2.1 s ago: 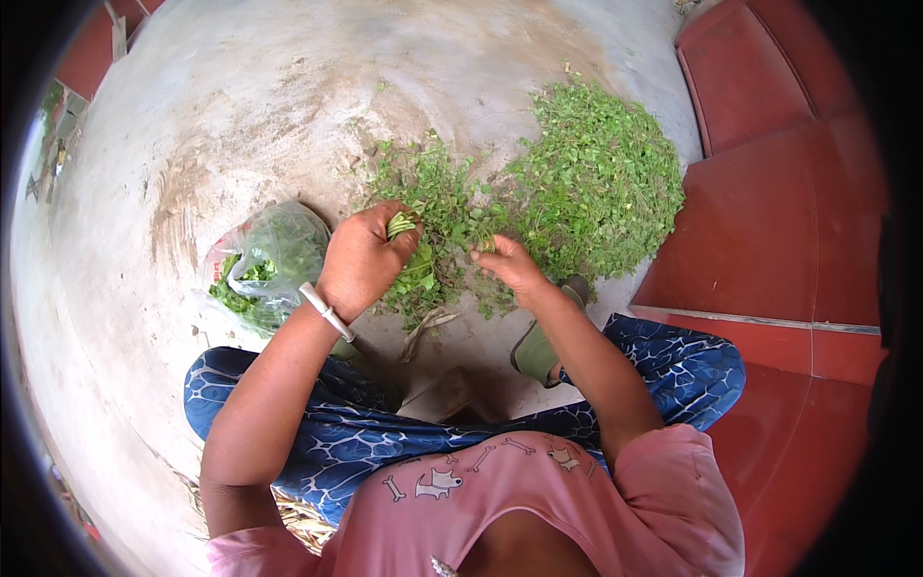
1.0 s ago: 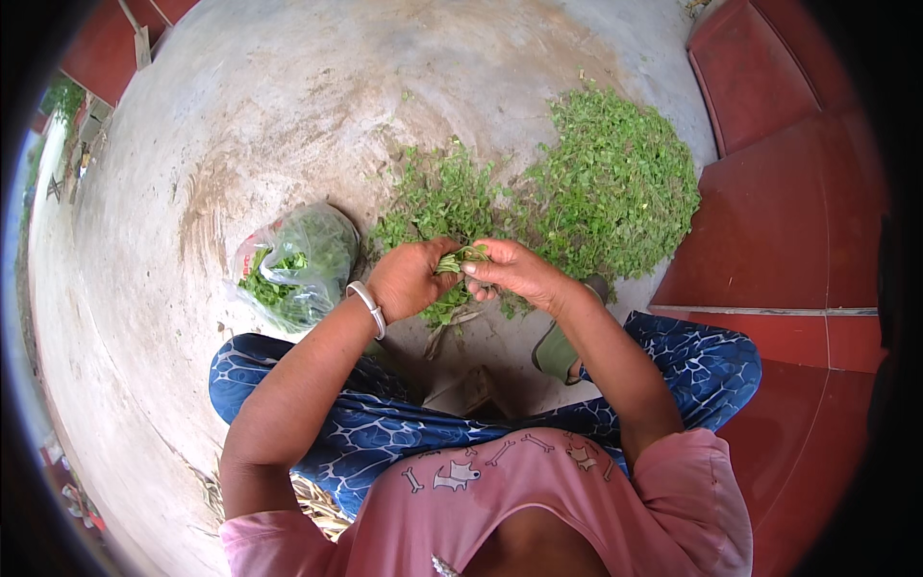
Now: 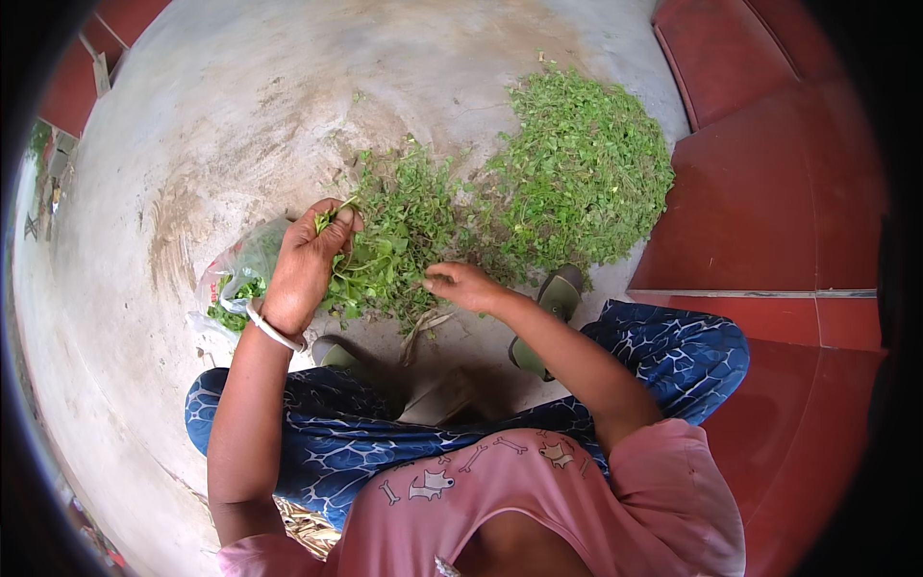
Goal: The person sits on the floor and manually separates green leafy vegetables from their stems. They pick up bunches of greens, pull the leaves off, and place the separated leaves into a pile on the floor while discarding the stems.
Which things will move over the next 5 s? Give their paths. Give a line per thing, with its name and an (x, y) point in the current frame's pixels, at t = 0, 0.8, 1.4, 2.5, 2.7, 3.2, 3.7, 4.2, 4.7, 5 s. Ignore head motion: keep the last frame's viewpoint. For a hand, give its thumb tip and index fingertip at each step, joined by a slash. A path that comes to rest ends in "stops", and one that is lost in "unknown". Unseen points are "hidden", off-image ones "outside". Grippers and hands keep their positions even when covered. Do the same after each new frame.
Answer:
bunch of leafy greens: (350, 264) (344, 250) (400, 276) (367, 266) (368, 266) (373, 258) (399, 284) (404, 289) (360, 256) (364, 257)
left hand: (352, 213)/(359, 230) (343, 209)/(349, 214) (395, 257)/(396, 234) (367, 234)/(362, 227) (369, 236)/(368, 239) (370, 234)/(362, 228) (389, 278)/(402, 240) (390, 290)/(399, 261) (360, 221)/(353, 214) (365, 215)/(360, 219)
right hand: (426, 284)/(430, 273) (511, 205)/(507, 200) (437, 243)/(437, 244) (501, 218)/(490, 210) (497, 218)/(489, 211) (489, 207)/(491, 204) (440, 244)/(429, 245) (421, 263)/(417, 266) (465, 237)/(471, 217) (513, 258)/(518, 249)

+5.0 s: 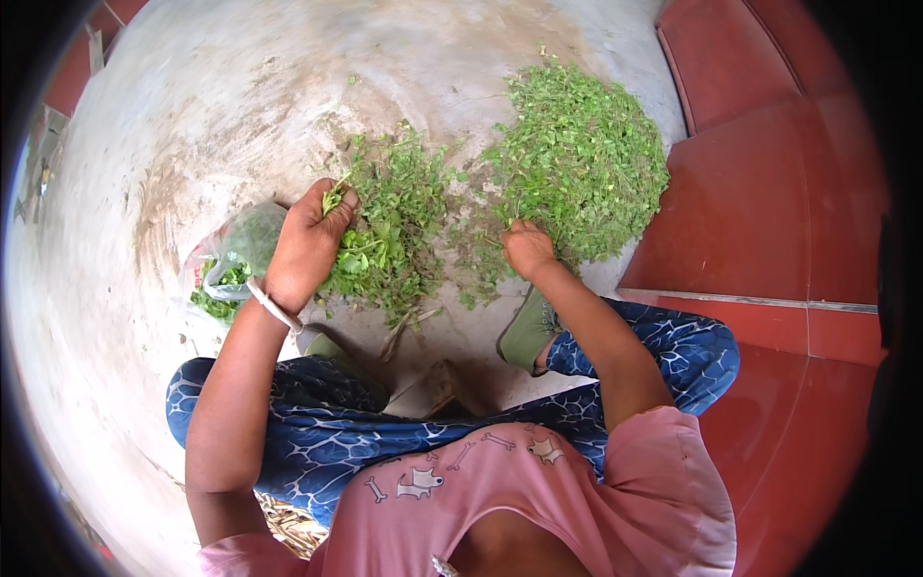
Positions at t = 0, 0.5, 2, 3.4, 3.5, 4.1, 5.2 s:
bunch of leafy greens: (355, 242) (371, 269) (356, 276) (392, 282) (392, 281) (391, 275) (391, 273)
left hand: (358, 199)/(352, 203) (384, 237)/(386, 235) (352, 240)/(368, 212) (383, 277)/(400, 243) (382, 276)/(399, 242) (370, 264)/(401, 219) (376, 267)/(390, 230)
right hand: (503, 250)/(509, 242) (448, 216)/(453, 225) (444, 243)/(436, 219) (426, 224)/(421, 227) (425, 224)/(421, 226) (427, 221)/(418, 222) (418, 228)/(410, 226)

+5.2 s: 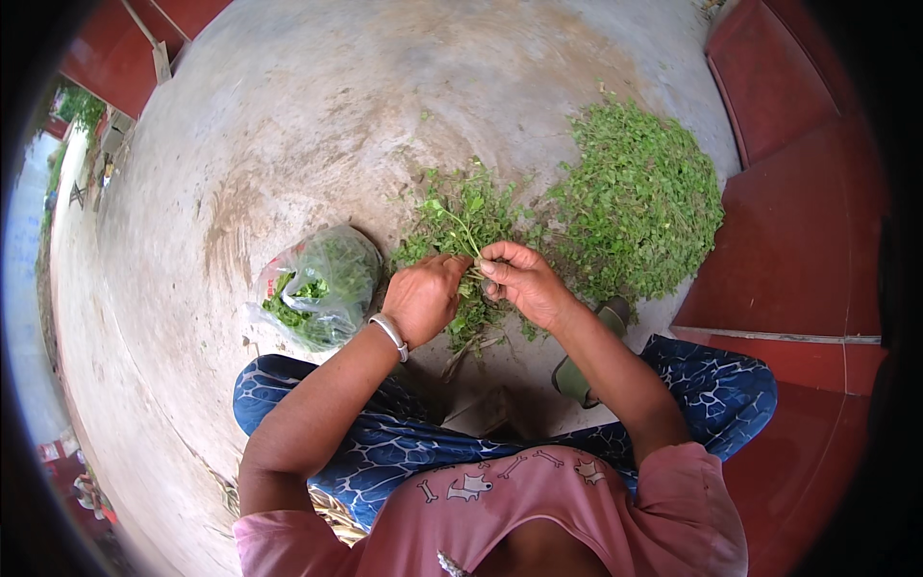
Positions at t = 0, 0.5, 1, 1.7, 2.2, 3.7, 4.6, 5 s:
bunch of leafy greens: (461, 300) (453, 291) (434, 274) (458, 311) (423, 259) (462, 318) (459, 308) (428, 269)
long-stemmed green sprig: (460, 225) (447, 229) (460, 251) hidden hidden hidden hidden hidden
left hand: (447, 294)/(463, 262) (446, 263)/(440, 262) (418, 255)/(428, 232) (442, 306)/(465, 278) (418, 244)/(419, 229) (449, 307)/(468, 280) (441, 309)/(452, 287) (422, 251)/(426, 239)
right hand: (488, 262)/(481, 259) (482, 260)/(476, 262) (488, 272)/(488, 274) (478, 295)/(478, 292) (458, 315)/(457, 293) (486, 292)/(483, 296) (466, 296)/(463, 295) (512, 281)/(516, 258)

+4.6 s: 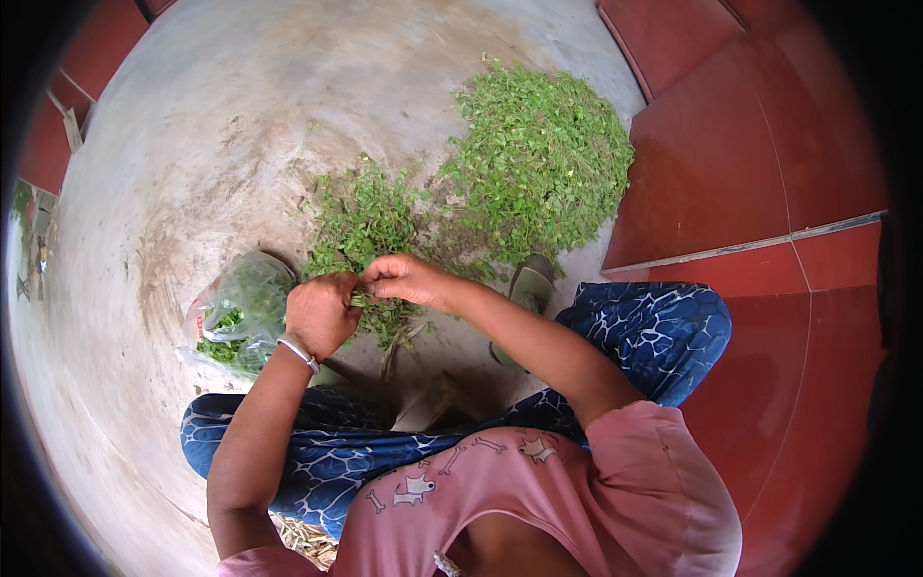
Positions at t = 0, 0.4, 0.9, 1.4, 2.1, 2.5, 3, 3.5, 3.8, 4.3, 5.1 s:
bunch of leafy greens: (366, 306) (324, 275) (334, 281) (341, 286) (352, 303) (345, 306) (322, 288) (347, 301) (358, 309) (320, 275) (359, 297)
left hand: (348, 311)/(354, 286) (314, 259)/(316, 246) (318, 270)/(324, 251) (329, 271)/(332, 255) (354, 268)/(359, 265) (339, 250)/(354, 256) (331, 239)/(337, 239) (356, 263)/(361, 263) (367, 287)/(370, 278) (323, 238)/(320, 240) (358, 278)/(354, 263)
right hand: (370, 292)/(367, 292) (421, 266)/(420, 242) (459, 264)/(448, 250) (490, 239)/(489, 225) (404, 224)/(392, 228) (375, 273)/(362, 273) (397, 233)/(382, 237) (388, 224)/(381, 234) (374, 246)/(378, 254) (390, 224)/(391, 229) (372, 244)/(373, 251)

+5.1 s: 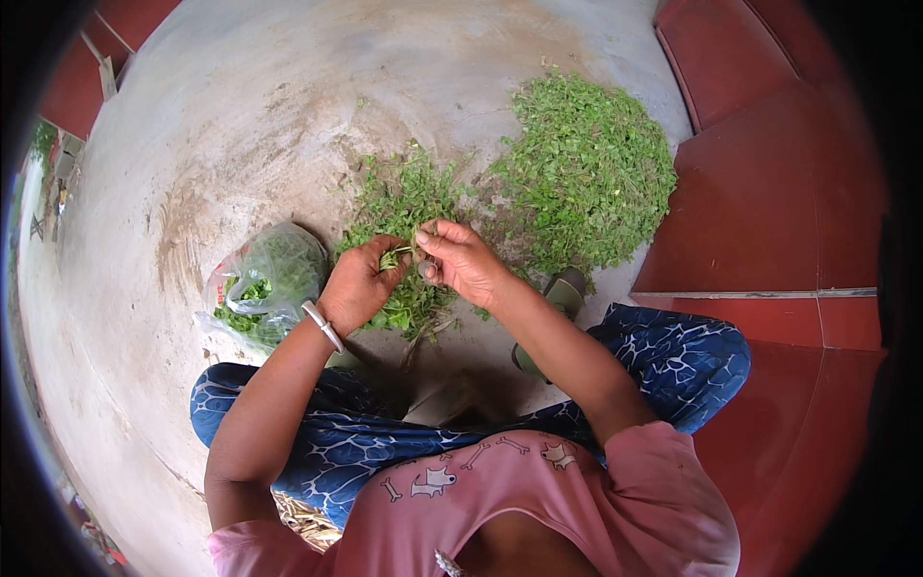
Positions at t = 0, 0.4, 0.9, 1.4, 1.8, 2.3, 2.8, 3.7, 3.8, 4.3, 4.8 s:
bunch of leafy greens: (398, 286) (384, 281) (368, 266) (379, 270) (381, 277) (397, 280) (392, 282) stops
leafy green sprig: hidden hidden hidden (515, 214) (479, 224) (412, 249) hidden hidden hidden hidden hidden
left hand: (401, 266)/(397, 249) (385, 256)/(383, 245) (367, 241)/(365, 231) (387, 240)/(382, 234) (399, 239)/(390, 236) (413, 246)/(406, 232) (406, 240)/(405, 235) (398, 234)/(402, 239) stops
right hand: (421, 234)/(420, 241) (410, 247)/(410, 256) (527, 209)/(532, 190) (514, 202)/(519, 209) (494, 204)/(488, 208) (426, 245)/(416, 251) (428, 238)/(420, 248) (412, 258)/(406, 248) (412, 255)/(408, 245) (413, 259)/(414, 235) (419, 241)/(415, 235)

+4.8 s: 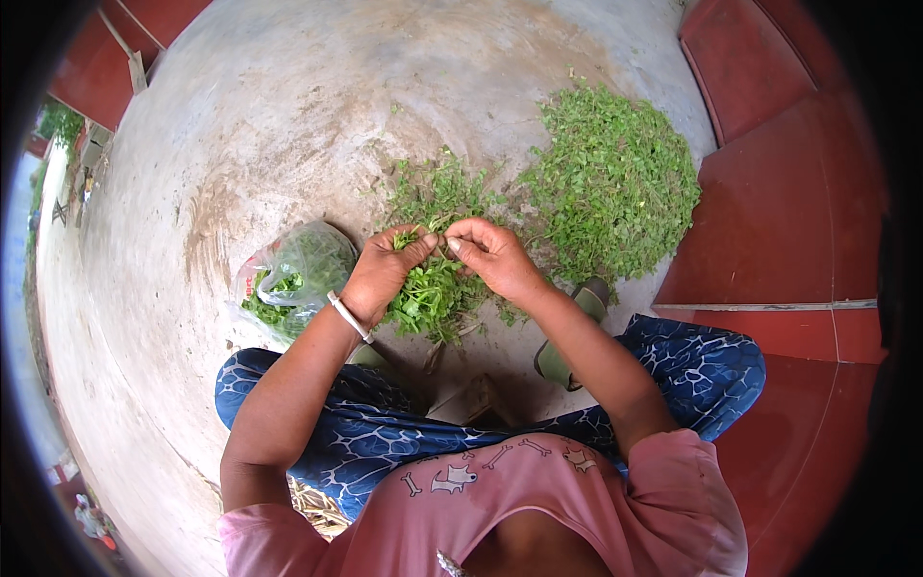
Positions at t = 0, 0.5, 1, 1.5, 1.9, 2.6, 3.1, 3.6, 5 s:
bunch of leafy greens: (424, 286) (424, 284) (429, 296) (412, 286) (305, 286) (284, 296) (279, 294) (240, 294) (296, 285)
left hand: (434, 237)/(440, 241) (433, 241)/(437, 246) (443, 268)/(441, 259) (418, 242)/(422, 242) (278, 232)/(292, 233) (252, 263)/(261, 262) (238, 265)/(248, 262) (203, 281)/(207, 275) (276, 263)/(282, 254)
right hand: (452, 244)/(448, 238) (485, 221)/(483, 202) (451, 259)/(448, 250) (458, 236)/(453, 235) (438, 263)/(431, 234) (301, 298)/(290, 282) (296, 268)/(298, 256) (298, 287)/(298, 266) (347, 227)/(347, 224)

